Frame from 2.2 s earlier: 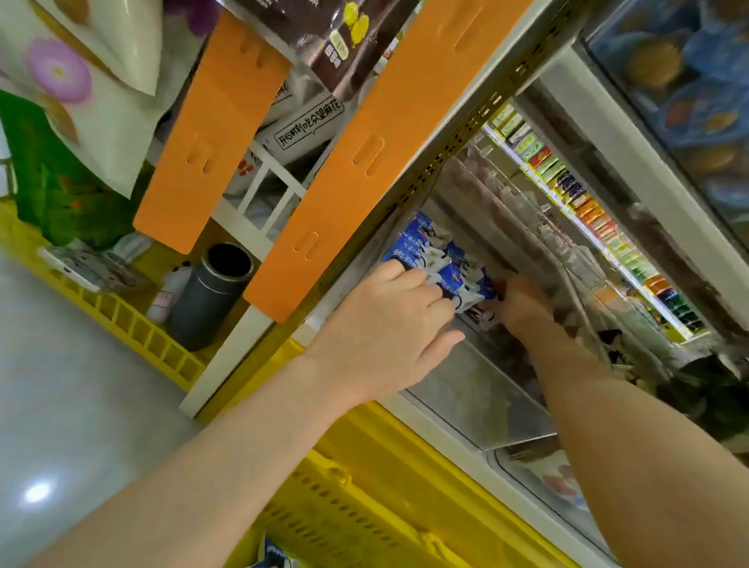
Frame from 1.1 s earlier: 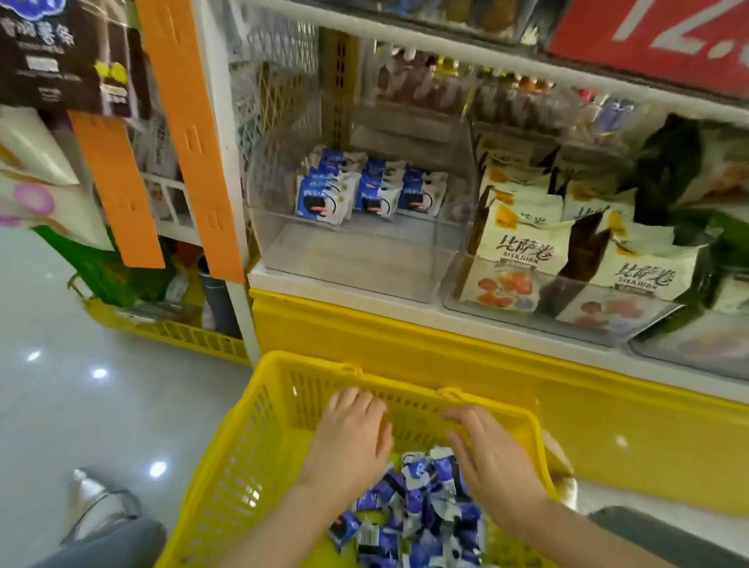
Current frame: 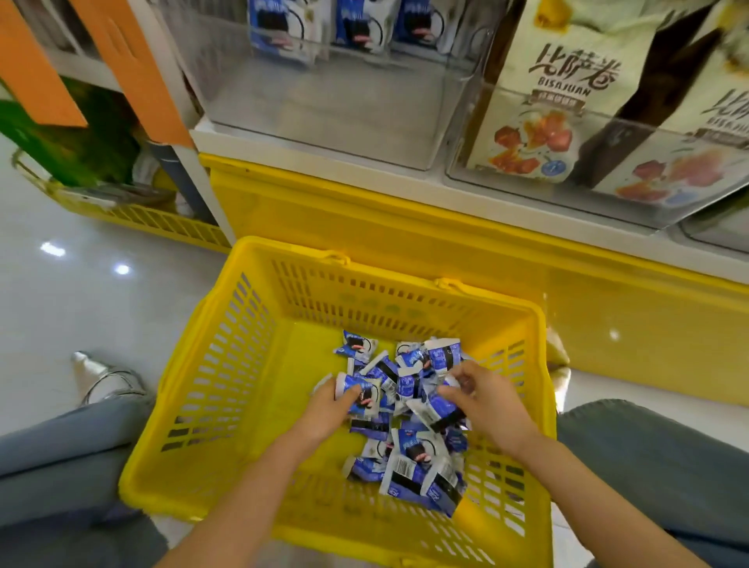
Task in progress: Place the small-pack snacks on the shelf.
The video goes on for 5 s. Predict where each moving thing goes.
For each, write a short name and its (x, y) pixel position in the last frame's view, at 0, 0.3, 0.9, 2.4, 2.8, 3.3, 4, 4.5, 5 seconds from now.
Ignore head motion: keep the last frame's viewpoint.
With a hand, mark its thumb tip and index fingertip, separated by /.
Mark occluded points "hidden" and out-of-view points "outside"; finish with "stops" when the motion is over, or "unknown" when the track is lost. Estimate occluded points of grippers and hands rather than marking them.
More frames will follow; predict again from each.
blue and white snack packet: (439, 405) (402, 383) (382, 350) (292, 23) (284, 19) (289, 38) stops
blue and white snack packet: (358, 395) (381, 387) (360, 367) (217, 112) (180, 102) (234, 123) (395, 17) (383, 44) (378, 38)
left hand: (358, 384)/(359, 387) (381, 381)/(389, 379) (385, 373)/(380, 341) (150, 60)/(132, 80) (87, 34)/(62, 45) (179, 86)/(174, 74) (295, 46)/outside (248, 7)/(271, 29) (243, 2)/(267, 28)
right hand: (436, 385)/(448, 382) (411, 393)/(408, 390) (390, 362)/(393, 337) (261, 15)/outside (259, 38)/(289, 17) outside outside (362, 19)/outside (355, 5)/outside

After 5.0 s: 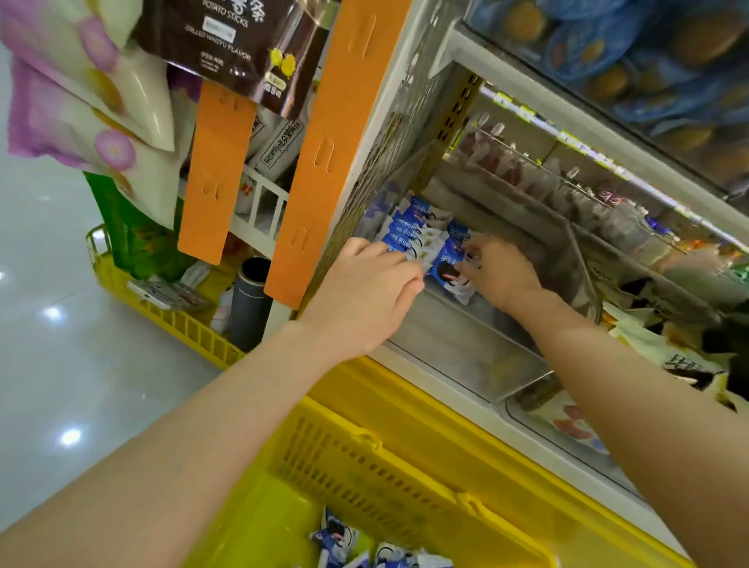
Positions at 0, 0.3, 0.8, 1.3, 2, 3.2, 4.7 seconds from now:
blue and white snack packet: hidden hidden hidden hidden outside (464, 534) (500, 286)
blue and white snack packet: hidden hidden hidden outside (358, 555) (411, 542) (386, 245)
left hand: (421, 270)/(419, 278) (427, 285)/(428, 272) (456, 454)/(460, 426) outside/(345, 548) (356, 553)/(353, 547) (453, 547)/(431, 486) (405, 245)/(394, 224)
right hand: (457, 261)/(464, 243) (479, 312)/(474, 291) (466, 538)/(468, 501) outside/(387, 567) outside outside/(479, 510) (496, 287)/(506, 273)

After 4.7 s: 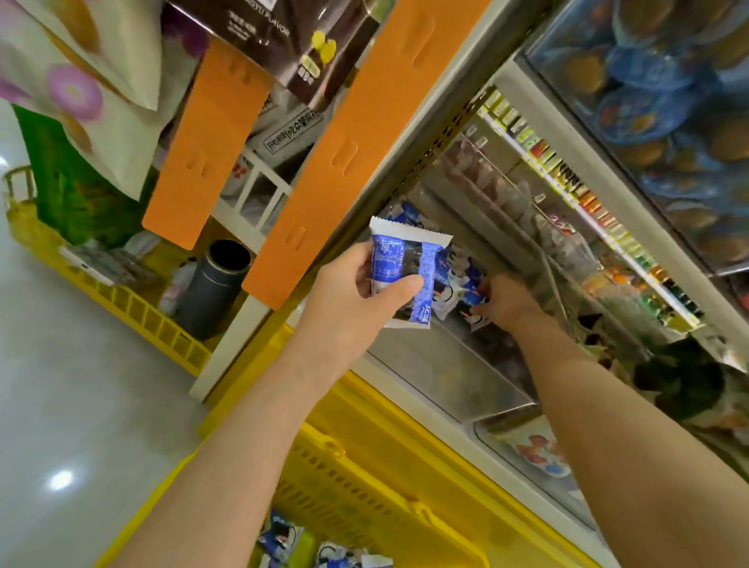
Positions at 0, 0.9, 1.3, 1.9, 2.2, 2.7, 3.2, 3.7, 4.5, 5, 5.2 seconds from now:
blue and white snack packet: (474, 305) (520, 319) (520, 319) (520, 319) (520, 319) hidden hidden hidden hidden hidden hidden
blue and white snack packet: (405, 272) (490, 343) (450, 391) (474, 370) (504, 376) (488, 298) (470, 308) stops
left hand: (422, 273)/(418, 252) (459, 342)/(440, 338) (444, 366)/(432, 344) (479, 370)/(457, 334) (518, 369)/(518, 329) (447, 304)/(428, 307) (425, 306)/(418, 312) (430, 303)/(422, 300) outside/(282, 564) outside outside
right hand: (473, 307)/(483, 294) (511, 340)/(509, 336) (466, 475)/(458, 426) (483, 382)/(491, 345) (498, 400)/(503, 349) (488, 301)/(499, 287) (473, 307)/(479, 296) (491, 322)/(469, 328) outside outside/(386, 567) outside

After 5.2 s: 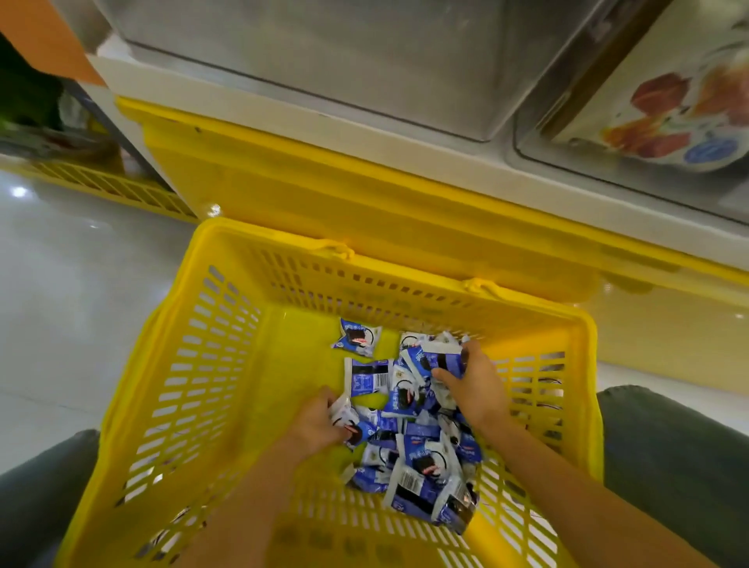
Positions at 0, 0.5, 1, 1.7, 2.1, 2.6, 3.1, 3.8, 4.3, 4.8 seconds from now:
blue and white snack packet: (444, 358) (398, 403) (414, 434) (383, 448) hidden outside outside outside stops
blue and white snack packet: (349, 419) (346, 399) (372, 487) (257, 448) outside outside outside (23, 28) (254, 140) outside
left hand: (349, 431)/(338, 407) (358, 399)/(361, 391) (381, 416)/(425, 395) (345, 451)/(330, 335) unknown
right hand: (433, 365)/(455, 354) (394, 398)/(400, 389) (399, 466)/(391, 385) (373, 476)/(374, 394) unknown

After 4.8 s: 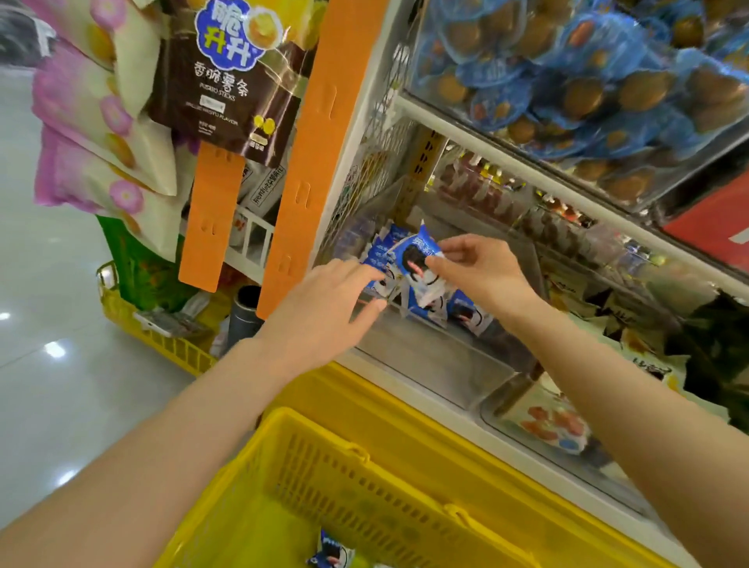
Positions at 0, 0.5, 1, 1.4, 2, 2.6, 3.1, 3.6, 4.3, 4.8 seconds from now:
blue and white snack packet: (419, 263) (373, 284) (357, 299) stops
blue and white snack packet: hidden hidden hidden hidden outside outside outside outside (471, 294) (429, 303)
blue and white snack packet: hidden hidden hidden hidden outside outside outside (390, 566) (354, 367) (350, 331)
left hand: (386, 296)/(387, 268) (377, 314)/(384, 285) (388, 343)/(398, 297) (385, 534)/(389, 521) outside outside outside (412, 547)/(406, 520) (359, 361)/(357, 333) (354, 320)/(346, 290)
right hand: (427, 257)/(432, 248) (367, 289)/(365, 284) (426, 381)/(424, 329) (436, 538)/(426, 520) outside outside outside outside (480, 292)/(475, 289) (432, 303)/(436, 286)

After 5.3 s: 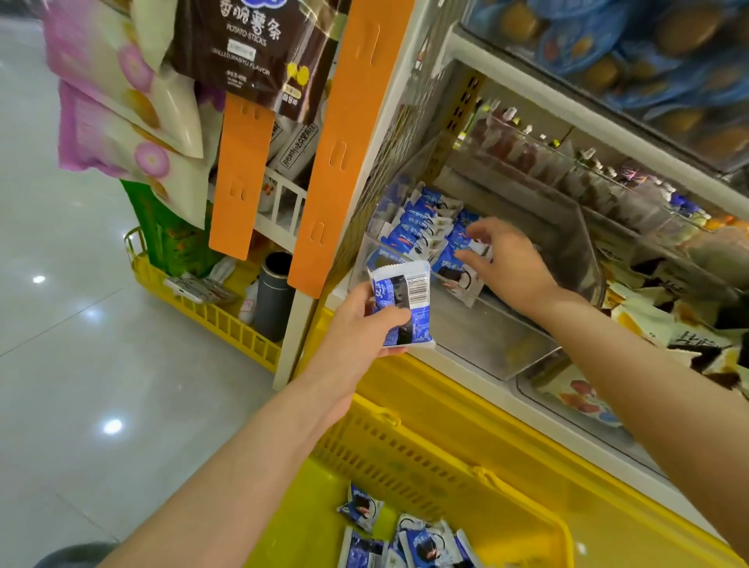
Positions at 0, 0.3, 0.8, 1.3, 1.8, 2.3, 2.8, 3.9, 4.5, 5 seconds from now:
blue and white snack packet: (401, 305) (437, 332) (443, 369) (472, 345) (471, 264) (457, 272) (456, 283) stops
blue and white snack packet: (363, 550) (363, 550) (363, 550) (363, 550) (363, 550) (363, 550) (363, 550) (369, 560) (380, 546) (432, 529)
blue and white snack packet: hidden hidden hidden hidden hidden hidden hidden outside (434, 554) (464, 537)
left hand: (407, 304)/(403, 273) (433, 324)/(433, 301) (431, 357)/(437, 340) (458, 334)/(460, 313) (451, 266)/(444, 270) (450, 269)/(443, 274) (448, 333)/(455, 308) outside/(364, 532) (387, 566)/(377, 548) (453, 510)/(449, 495)
right hand: (458, 248)/(465, 226) (451, 299)/(440, 291) (480, 424)/(463, 392) (474, 348)/(464, 332) (473, 267)/(477, 246) (457, 274)/(460, 257) (504, 398)/(510, 352) outside/(431, 555) (432, 552)/(437, 531) (463, 562)/(471, 513)

